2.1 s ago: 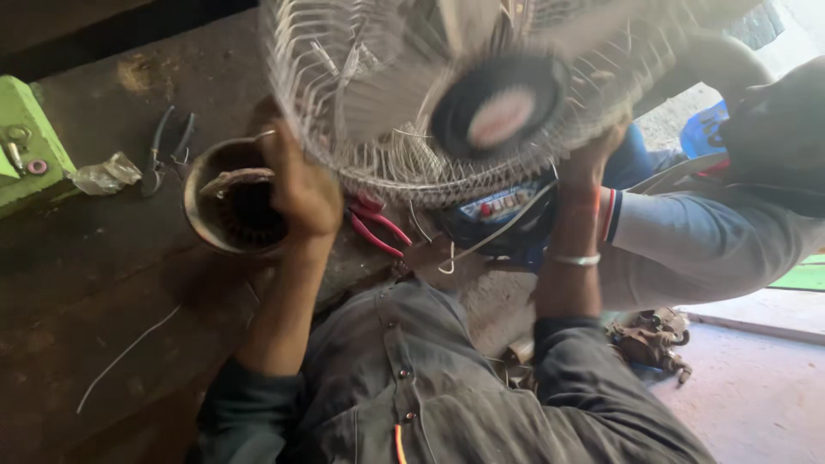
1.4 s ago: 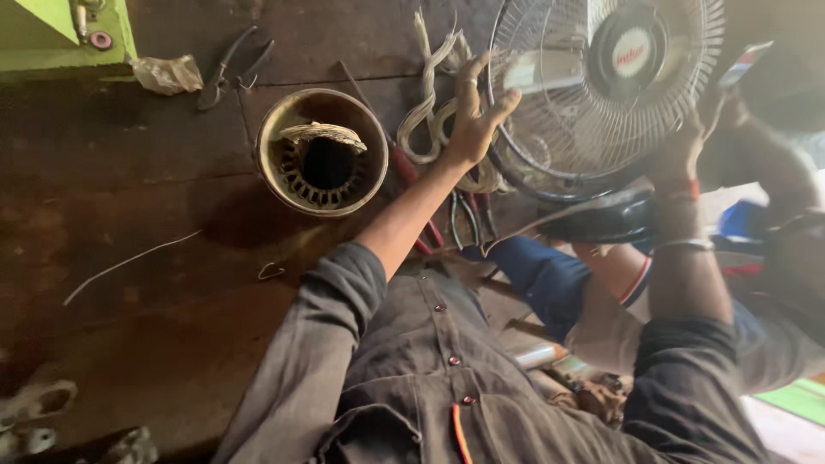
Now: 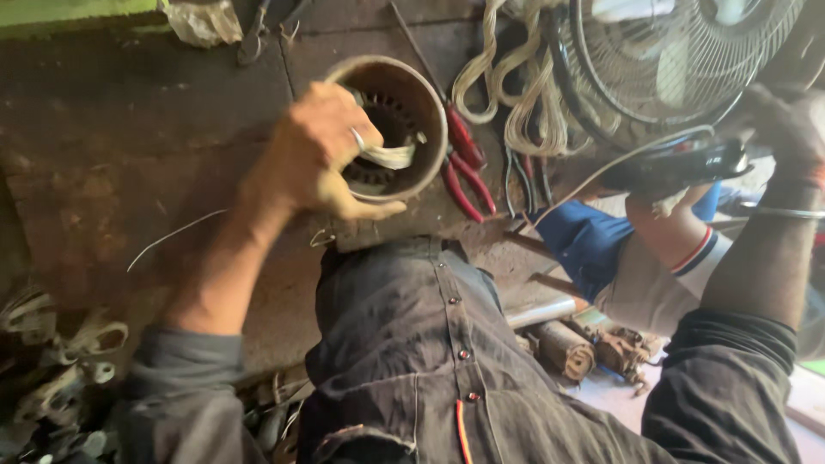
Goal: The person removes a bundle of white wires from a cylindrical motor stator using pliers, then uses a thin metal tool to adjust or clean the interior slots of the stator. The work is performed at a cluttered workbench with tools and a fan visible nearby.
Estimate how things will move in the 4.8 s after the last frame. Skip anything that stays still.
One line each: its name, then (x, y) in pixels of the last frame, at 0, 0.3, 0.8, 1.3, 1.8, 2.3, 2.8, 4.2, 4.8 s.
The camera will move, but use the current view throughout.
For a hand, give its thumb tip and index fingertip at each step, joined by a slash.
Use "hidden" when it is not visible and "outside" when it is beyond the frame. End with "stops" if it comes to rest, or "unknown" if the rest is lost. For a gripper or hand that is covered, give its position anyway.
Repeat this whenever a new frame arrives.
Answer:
table fan with wire cage: (677, 58) (639, 95) stops
cylindrical motor stator: (376, 129) (376, 129) (376, 129) (376, 129) (376, 129) (376, 129) (357, 114) (399, 117) (374, 120)
bundle of white wires: (371, 150) (371, 153) (371, 160) (371, 158) (373, 147) (378, 159) (359, 135) (405, 144) (367, 140)
red-handled pliers: (462, 178) (462, 178) (452, 176) (504, 203) (425, 241) (415, 246) (441, 177) (430, 207) (448, 220)
left hand: (402, 204)/(372, 142) (406, 224)/(385, 143) (402, 151)/(387, 151) (390, 153)/(365, 155) (398, 147)/(370, 150) (400, 145)/(374, 151) (395, 137)/(359, 151) (449, 201)/(419, 134) (423, 143)/(374, 142)
right hand: (751, 87)/(752, 87) (684, 118)/(695, 101) (464, 218)/(468, 201) (494, 290)/(475, 255) (507, 300)/(415, 232) (425, 296)/(414, 274) (481, 243)/(478, 227) (432, 280)/(424, 214) (471, 298)/(398, 236)

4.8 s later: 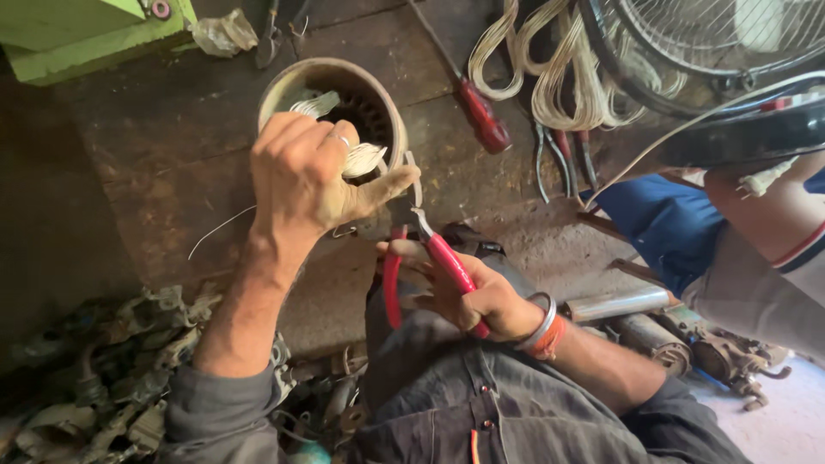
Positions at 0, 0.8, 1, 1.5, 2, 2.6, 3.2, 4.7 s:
cylindrical motor stator: (333, 131) (312, 123) (321, 137) (320, 138) (320, 140) (329, 144) (307, 135) hidden
bundle of white wires: (342, 148) (320, 140) (313, 186) (305, 157) (296, 171) (314, 181) (319, 194) hidden
red-handled pliers: (419, 245) (400, 237) (403, 228) (376, 234) (368, 244) (408, 233) (515, 139) (524, 245)
left hand: (399, 149)/(343, 153) (369, 116)/(332, 151) (359, 195)/(309, 200) (346, 141)/(309, 175) (357, 157)/(289, 183) (310, 157)/(285, 182) (293, 188)/(297, 196) unknown
right hand: (464, 323)/(389, 248) (429, 300)/(377, 255) (415, 260)/(392, 210) (420, 321)/(348, 236) (407, 316)/(335, 260) (410, 301)/(385, 259) (502, 179)/(494, 161) (521, 280)/(526, 245)

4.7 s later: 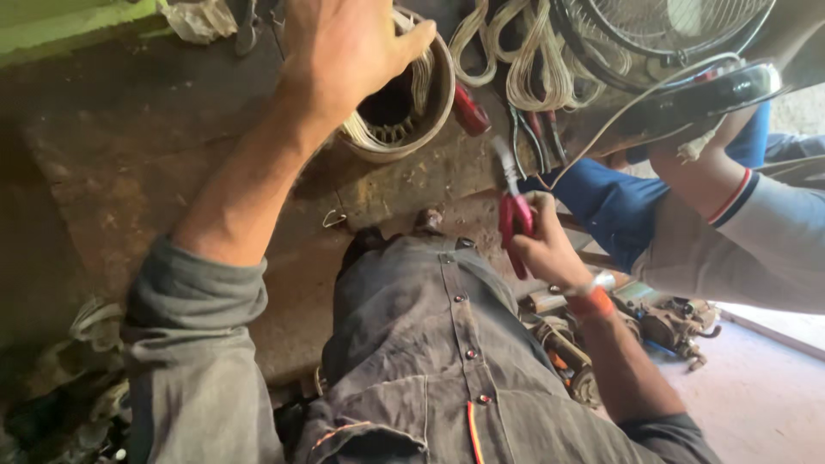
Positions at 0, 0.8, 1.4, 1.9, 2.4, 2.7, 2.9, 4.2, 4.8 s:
cylindrical motor stator: hidden (384, 71) (385, 64) (402, 45) (400, 48) (394, 53) (389, 59) (387, 51) (378, 38)
bundle of white wires: hidden (403, 70) (395, 41) (409, 61) (397, 60) (399, 71) (394, 79) (377, 66) (350, 107)
red-handled pliers: (513, 209) (420, 158) (459, 140) (490, 129) (464, 145) (437, 142) (450, 160) (406, 146) (430, 139)
right hand: (514, 241)/(515, 208) (471, 224)/(394, 136) (462, 170)/(429, 160) (487, 163)/(483, 150) (472, 206)/(455, 181) (470, 204)/(402, 155) (470, 216)/(422, 180) (421, 213)/(396, 174) (436, 204)/(423, 202)

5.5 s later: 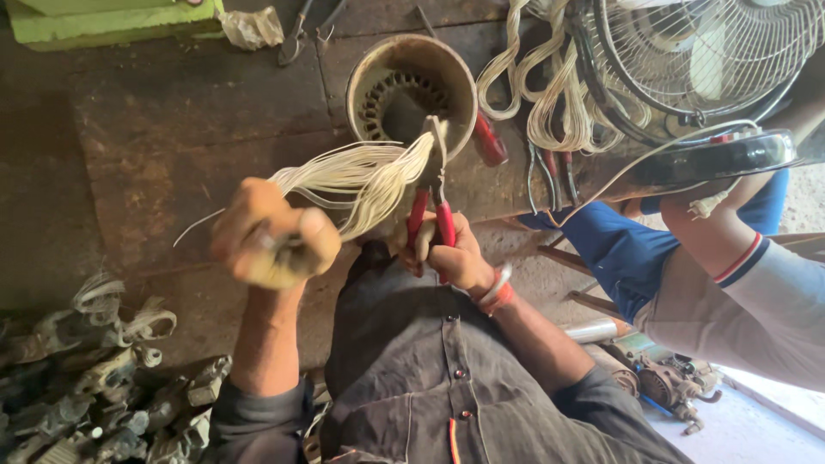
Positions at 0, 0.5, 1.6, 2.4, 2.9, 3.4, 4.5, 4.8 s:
cylindrical motor stator: (411, 101) (411, 101) (411, 101) (359, 128) (367, 129) (374, 130) (376, 126) (371, 120)
bundle of white wires: (351, 184) (57, 335) hidden hidden hidden hidden hidden hidden
red-handled pliers: (434, 196) (331, 254) (488, 185) (493, 155) (486, 143) stops
left hand: (297, 208)/(291, 230) outside (167, 264)/(164, 262) (400, 187)/(366, 167) (397, 192)/(370, 170) (402, 192)/(377, 168) (424, 181)/(402, 166) (423, 174)/(403, 166)
right hand: (430, 264)/(425, 265) (379, 288)/(317, 279) (448, 244)/(440, 223) (485, 192)/(497, 170) (458, 183)/(469, 167) (456, 178)/(472, 164) (458, 175)/(482, 156) (459, 174)/(480, 155)

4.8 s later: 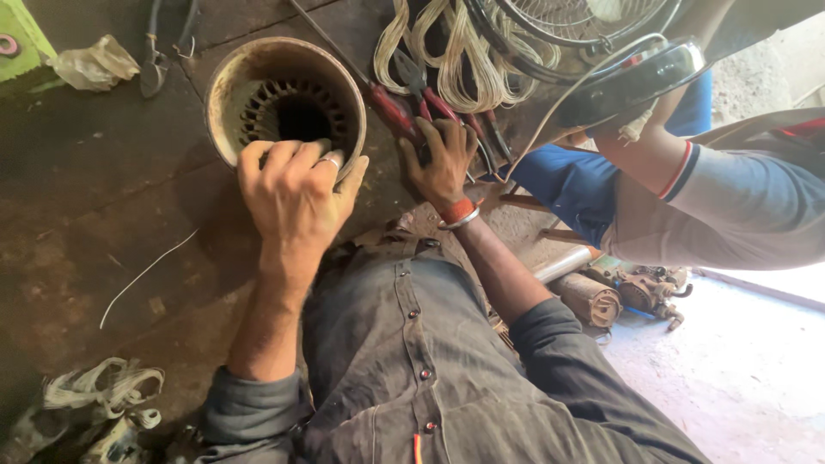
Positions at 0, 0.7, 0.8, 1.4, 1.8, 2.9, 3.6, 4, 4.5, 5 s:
cylindrical motor stator: (285, 113) (266, 134) (275, 133) (285, 153) (277, 146) (251, 160) (251, 160) (266, 153) (287, 145) (287, 144)
thin pointed stick tool: hidden hidden hidden hidden hidden (171, 185) (278, 147) (300, 173) (310, 173) (304, 182)
left hand: (363, 159)/(338, 156) (333, 199)/(301, 165) (336, 191)/(308, 172) (335, 210)/(315, 186) (319, 174)/(308, 185) (137, 196)/(138, 190) (283, 168)/(266, 157) (344, 233)/(277, 150) (346, 216)/(303, 168) (345, 212)/(303, 187)
right hand: (403, 143)/(420, 117) (399, 140)/(415, 114) (399, 139)/(415, 115) (405, 144)/(420, 118) (403, 144)/(419, 119) (397, 153)/(412, 125) (303, 165)/(281, 132) (319, 158)/(301, 151) (332, 157)/(314, 157) (330, 172)/(312, 178)

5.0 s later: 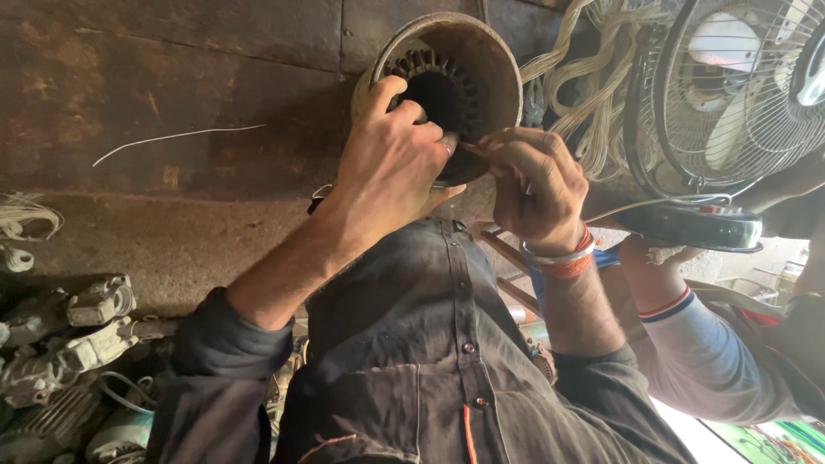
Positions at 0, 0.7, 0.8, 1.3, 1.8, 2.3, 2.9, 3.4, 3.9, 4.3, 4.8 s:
thin pointed stick tool: (477, 150) (487, 139) (483, 142) (468, 137) (468, 138) (473, 138) (462, 146) (479, 136) (476, 132) (475, 133) (499, 136)
left hand: (456, 192)/(434, 146) (469, 183)/(447, 117) (464, 186)/(445, 121) (460, 188)/(442, 129) (460, 184)/(435, 149) (462, 187)/(440, 142) (470, 185)/(448, 125) (477, 196)/(458, 122) (474, 194)/(453, 126) (475, 193)/(452, 135) (476, 183)/(459, 117)
right hand: (501, 155)/(499, 153) (531, 144)/(531, 135) (519, 144)/(516, 133) (502, 133)/(493, 125) (504, 133)/(493, 124) (508, 122)/(499, 103) (475, 163)/(470, 148) (513, 127)/(506, 120) (507, 127)/(501, 120) (498, 132)/(489, 119) (533, 126)/(538, 114)

